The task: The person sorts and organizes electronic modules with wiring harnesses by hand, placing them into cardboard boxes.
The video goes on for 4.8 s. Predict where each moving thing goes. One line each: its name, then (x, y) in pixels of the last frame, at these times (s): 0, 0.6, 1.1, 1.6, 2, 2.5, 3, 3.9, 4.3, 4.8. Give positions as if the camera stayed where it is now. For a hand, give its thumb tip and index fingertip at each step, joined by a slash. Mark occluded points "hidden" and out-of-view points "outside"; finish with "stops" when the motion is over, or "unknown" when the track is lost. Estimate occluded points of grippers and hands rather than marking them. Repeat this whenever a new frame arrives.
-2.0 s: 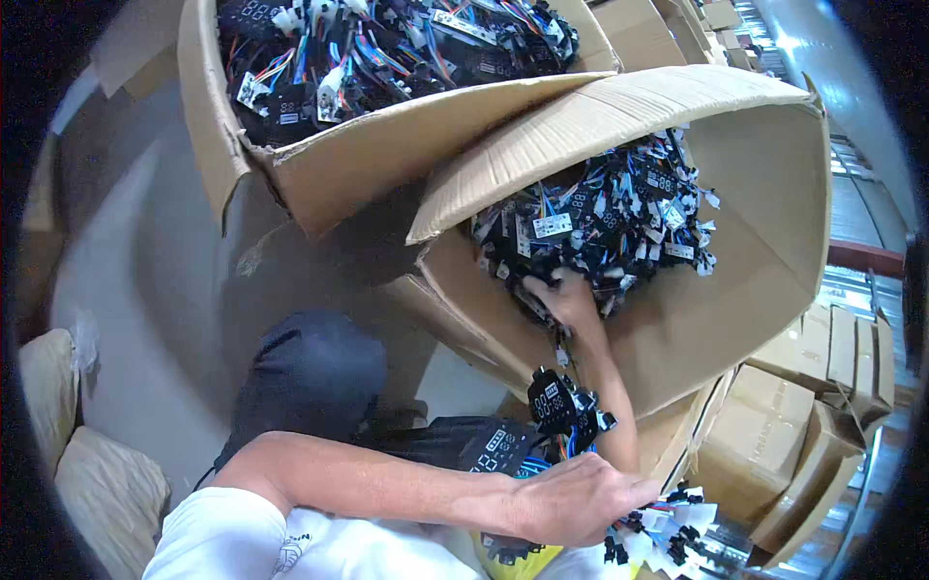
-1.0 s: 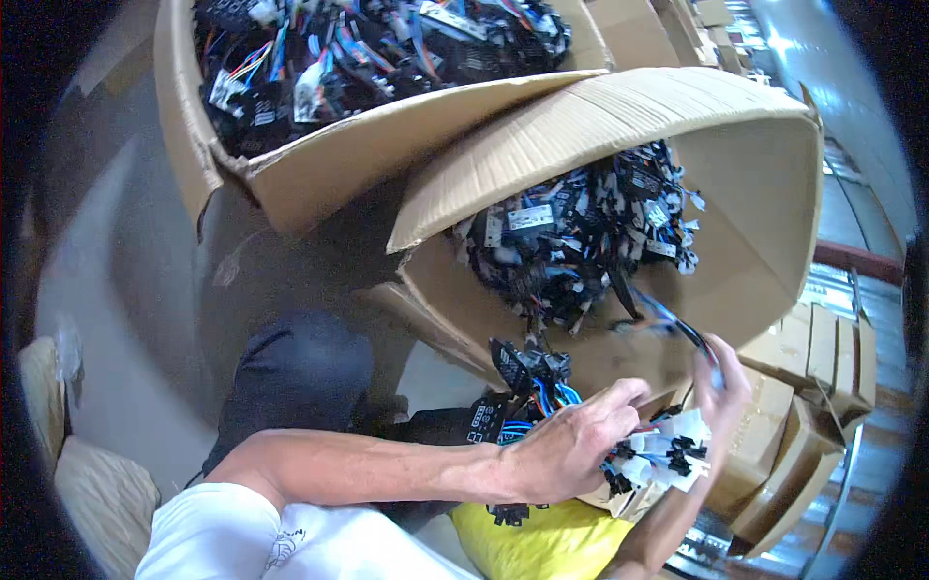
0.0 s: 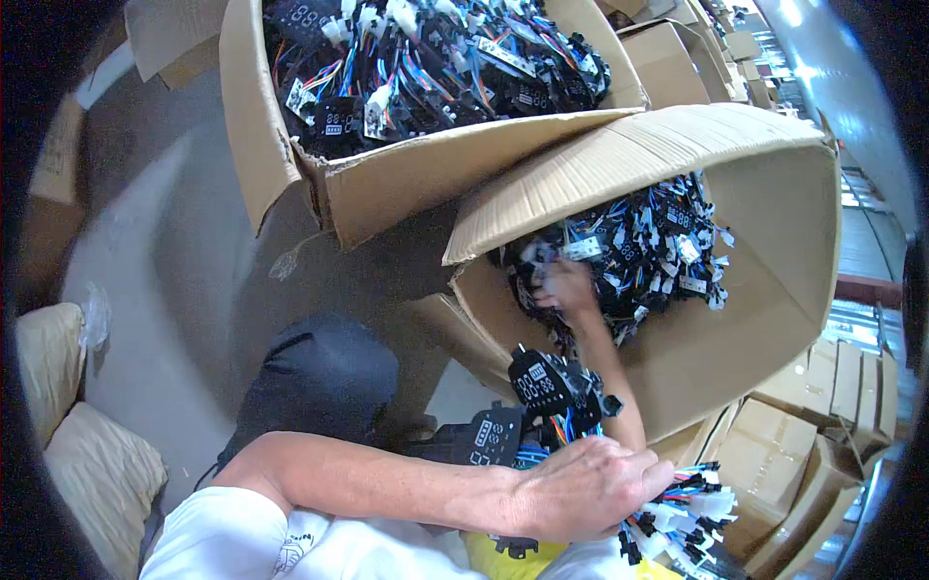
large bundle of wired display modules: (588, 464) (582, 453) (588, 475) (569, 450) (576, 460) (572, 395) (529, 374) (435, 388) (439, 375) (523, 381)
left hand: (624, 496)/(638, 480) (634, 477)/(645, 451) (631, 513)/(639, 501) (627, 491)/(648, 477) (616, 496)/(640, 482) (635, 389)/(632, 367) (576, 377)/(565, 371) (475, 414)/(483, 373) (471, 388)/(469, 363) (569, 417)/(575, 390)
right hand: (542, 260)/(538, 262) (718, 360)/(711, 349) (623, 293)/(633, 272) (610, 278)/(610, 273) (542, 300)/(550, 292) (685, 313)/(675, 326) (651, 397)/(650, 374) (575, 277)/(579, 267) (637, 299)/(635, 303) (606, 465)/(621, 471)

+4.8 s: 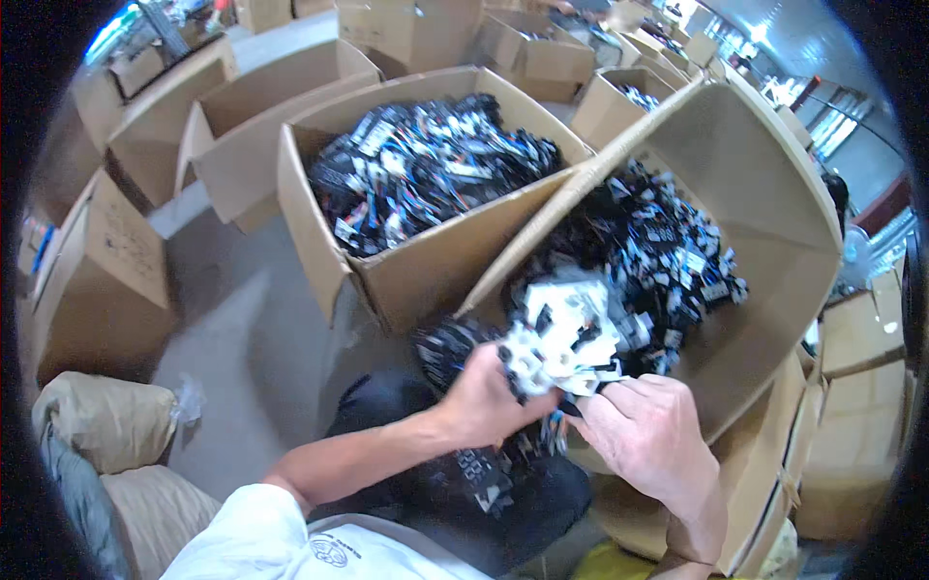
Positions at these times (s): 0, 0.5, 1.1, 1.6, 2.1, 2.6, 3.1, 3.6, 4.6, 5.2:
large bundle of wired display modules: (523, 384) (493, 339) (406, 185) (397, 178) (404, 173) (404, 173) (404, 173) hidden hidden hidden
single wired display module: hidden hidden hidden hidden hidden (536, 305) (532, 277) (193, 349) hidden hidden
left hand: (544, 388)/(544, 366) (528, 363)/(548, 307) (368, 225)/(416, 178) (349, 234)/(396, 191) (352, 202)/(361, 152) (372, 221)/(371, 219) (481, 300)/(484, 270) (158, 323)/(187, 330) (221, 233)/(213, 197) (364, 177)/(384, 151)
right hand: (584, 419)/(601, 422) (655, 372)/(700, 340) (577, 403)/(578, 400) (575, 404)/(577, 404) (566, 394)/(567, 395) (524, 275)/(535, 278) (525, 308)/(529, 292) (424, 354)/(419, 335) (445, 381)/(442, 362) (502, 406)/(503, 393)

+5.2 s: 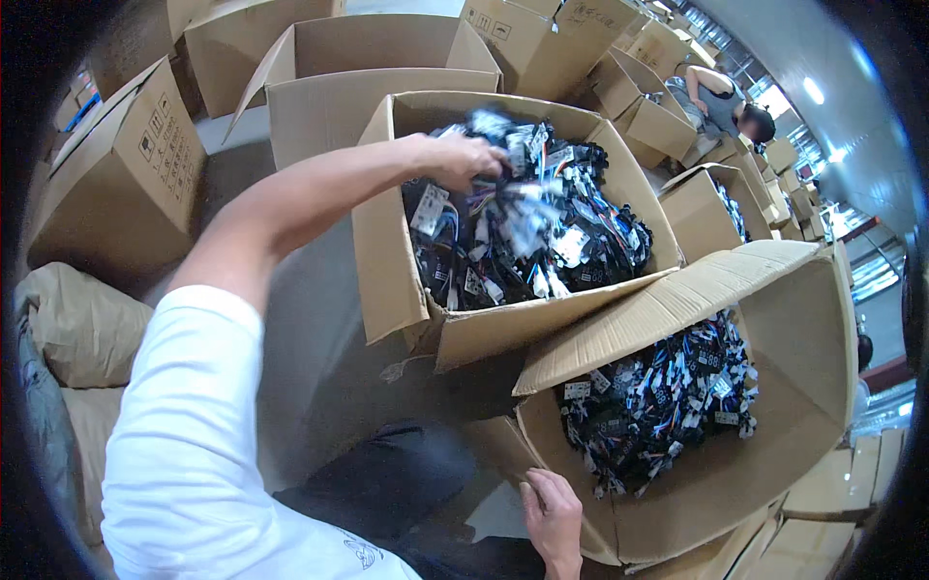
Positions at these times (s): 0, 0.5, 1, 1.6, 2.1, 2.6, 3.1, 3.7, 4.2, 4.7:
cardboard box full of bundled modules: (515, 232) (515, 232) (515, 232) (515, 232) (515, 232) (515, 232) (515, 232) (511, 218) (519, 203) (580, 252)
left hand: (462, 193)/(494, 174) (492, 211)/(493, 171) (451, 230)/(488, 216) (480, 283)/(527, 249) (588, 316)/(651, 253) unknown
right hand: (525, 488)/(530, 477) (521, 482)/(526, 474) (525, 493)/(533, 482) (523, 485)/(529, 476) (669, 519)/(672, 512) unknown

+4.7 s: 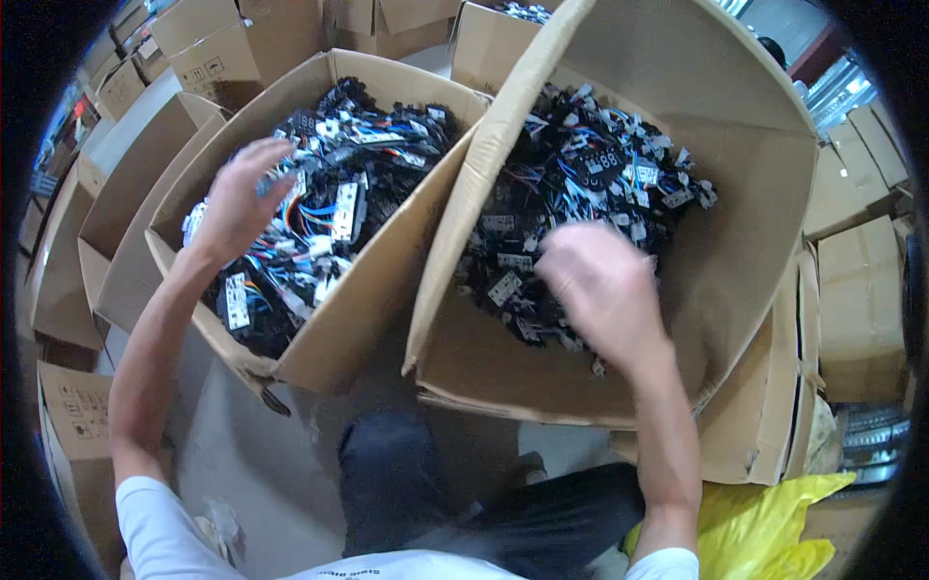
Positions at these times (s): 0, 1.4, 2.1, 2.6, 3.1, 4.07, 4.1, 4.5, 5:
bundle of display modules with white connectors: hidden (627, 305) (619, 382) (618, 397) (609, 375) (599, 388) (588, 386) (597, 398) (604, 434)
left hand: (296, 188)/(300, 157) (592, 297)/(592, 288) (634, 395)/(644, 378) (668, 418)/(663, 398) (646, 352)/(644, 301) (630, 394)/(630, 376) (633, 396)/(631, 379) (634, 412)/(628, 395) (645, 451)/(643, 433)
right hand: (552, 269)/(556, 259) (701, 267)/(689, 268) (683, 248)/(671, 254) (677, 224)/(681, 224) (679, 316)/(669, 293) (654, 202)/(650, 194) (639, 215)/(636, 201) (634, 223)/(640, 233) (610, 341)/(619, 329)

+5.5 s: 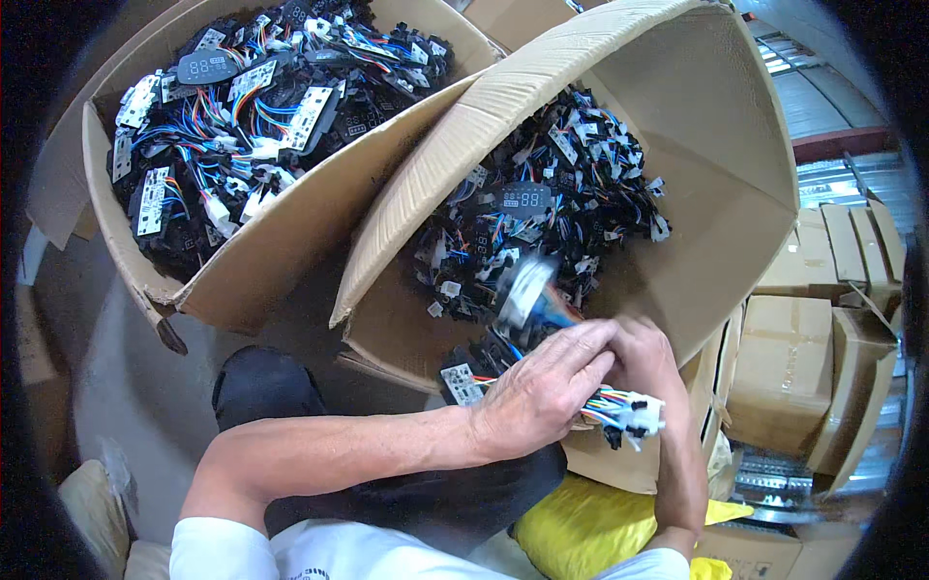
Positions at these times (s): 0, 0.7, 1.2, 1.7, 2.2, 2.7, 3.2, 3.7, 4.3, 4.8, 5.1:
bundle of display modules with white connectors: (549, 394) (559, 430) (548, 421) (566, 374) (557, 385) (548, 388) (563, 393) (547, 348) (542, 360) (551, 451) (552, 445)
left hand: (580, 394)/(608, 351) (610, 452)/(603, 430) (597, 447)/(599, 429) (596, 382)/(614, 350) (590, 390)/(592, 371) (584, 400)/(598, 371) (608, 414)/(614, 377) (588, 328)/(594, 313) (596, 342)/(591, 324) (594, 489)/(598, 463) (588, 488)/(592, 454)
right hand: (601, 352)/(603, 335) (508, 311)/(506, 270) (629, 211)/(613, 211) (623, 353)/(633, 328) (572, 272)/(570, 261) (441, 241)/(453, 232) (656, 234)/(643, 235) (652, 282)/(653, 284) (594, 344)/(598, 326) (540, 269)/(547, 267) (489, 259)/(496, 251)

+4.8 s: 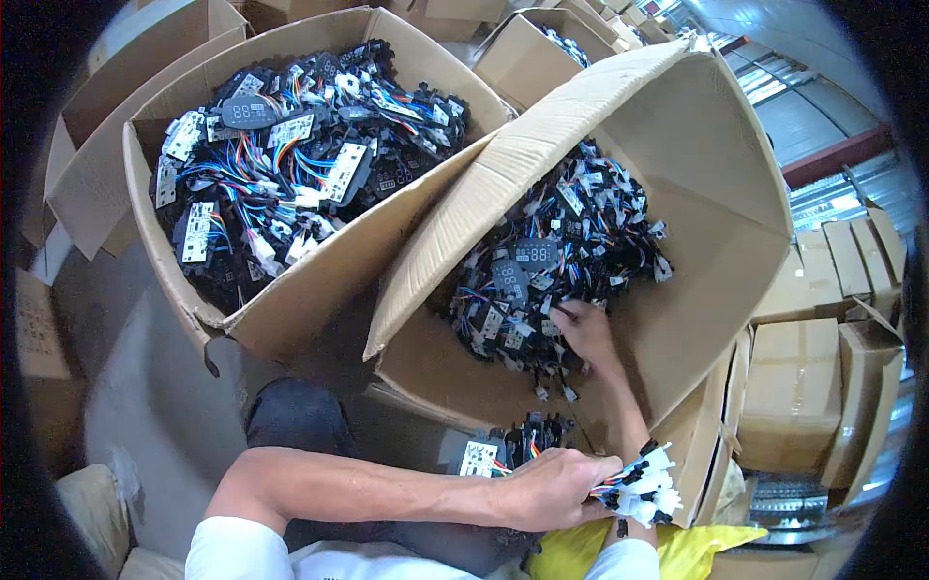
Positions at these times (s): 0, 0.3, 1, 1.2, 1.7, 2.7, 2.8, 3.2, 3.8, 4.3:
bundle of display modules with white connectors: (566, 476) (567, 470) (560, 456) (571, 439) (563, 410) (539, 430) (552, 429) (554, 372) (521, 353) (529, 346)
left hand: (606, 510)/(609, 485) (600, 509)/(604, 477) (613, 486)/(613, 456) (626, 447)/(611, 423) (615, 419)/(600, 392) (598, 453)/(594, 426) (603, 445)/(598, 420) (598, 366)/(588, 353) (555, 325)/(549, 318) (559, 331)/(552, 334)
right hand: (557, 314)/(564, 312) (510, 306)/(516, 298) (551, 303)/(556, 301) (630, 302)/(631, 303) (603, 429)/(604, 403) (611, 265)/(615, 265) (655, 272)/(651, 278) (604, 332)/(598, 328) (568, 359)/(565, 357) (646, 274)/(648, 275)

